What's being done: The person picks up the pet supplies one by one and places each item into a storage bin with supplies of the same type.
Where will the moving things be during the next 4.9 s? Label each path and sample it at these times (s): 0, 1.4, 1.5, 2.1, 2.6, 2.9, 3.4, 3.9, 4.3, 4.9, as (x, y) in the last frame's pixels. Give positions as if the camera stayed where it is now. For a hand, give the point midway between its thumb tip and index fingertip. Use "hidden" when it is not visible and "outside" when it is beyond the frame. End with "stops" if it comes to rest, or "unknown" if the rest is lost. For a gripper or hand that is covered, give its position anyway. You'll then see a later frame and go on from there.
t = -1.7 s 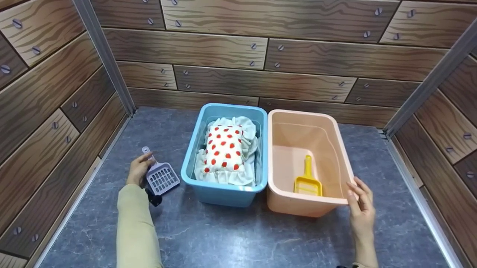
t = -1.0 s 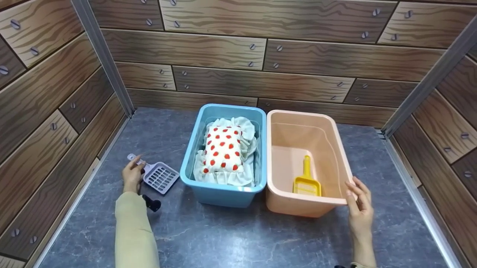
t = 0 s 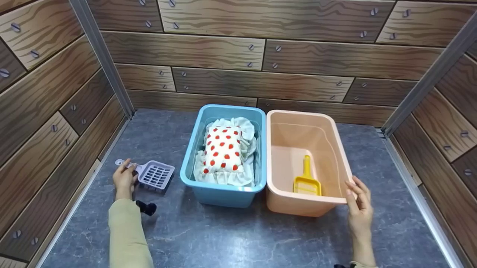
lavender slotted litter scoop: (151, 173) (143, 165) (143, 164) (141, 157) (140, 153) (142, 148) (145, 145) (151, 141) (156, 138) (166, 136)
left hand: (142, 165) (134, 156) (133, 154) (131, 147) (130, 141) (131, 136) (135, 132) (141, 127) (145, 123) (156, 118)

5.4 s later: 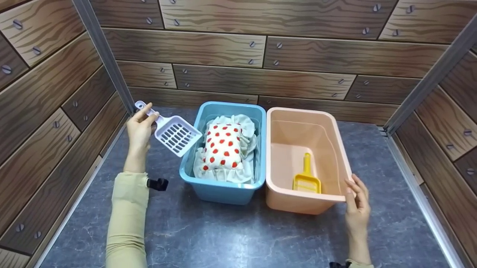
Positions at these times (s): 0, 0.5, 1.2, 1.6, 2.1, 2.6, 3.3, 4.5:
lavender slotted litter scoop: (173, 132) (180, 131) (190, 130) (197, 129) (205, 129) (217, 128) (241, 130) (275, 135)
left hand: (164, 113) (173, 111) (183, 107) (191, 107) (200, 107) (213, 106) (238, 105) (277, 108)

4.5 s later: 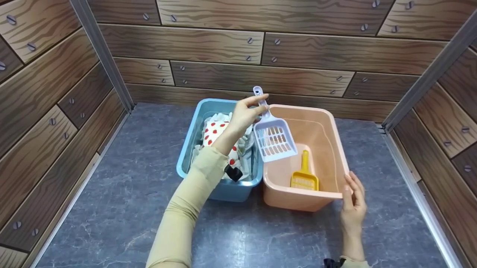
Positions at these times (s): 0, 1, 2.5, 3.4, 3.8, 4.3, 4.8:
lavender slotted litter scoop: (273, 132) (294, 129) (313, 135) (315, 136) (314, 137) (316, 140) (314, 144)
left hand: (274, 105) (296, 101) (317, 105) (318, 107) (319, 109) (322, 112) (321, 116)

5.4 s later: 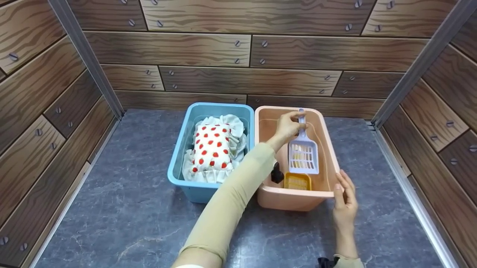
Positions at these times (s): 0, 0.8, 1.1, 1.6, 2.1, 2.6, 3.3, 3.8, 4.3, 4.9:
lavender slotted litter scoop: (303, 150) (305, 159) (306, 163) (304, 167) (302, 171) (300, 173) stops
left hand: (312, 124) (315, 134) (316, 138) (316, 143) (315, 148) (315, 150) (315, 151) (314, 152) stops

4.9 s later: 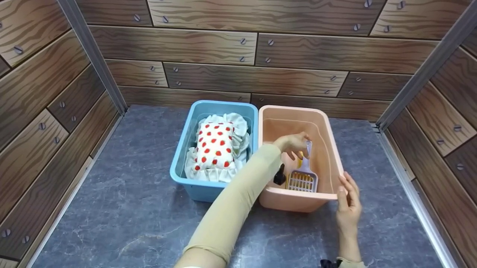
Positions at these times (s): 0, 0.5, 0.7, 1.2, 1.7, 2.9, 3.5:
left hand: (314, 152) (314, 152) (314, 152) (311, 151) (314, 144) (326, 119) unknown

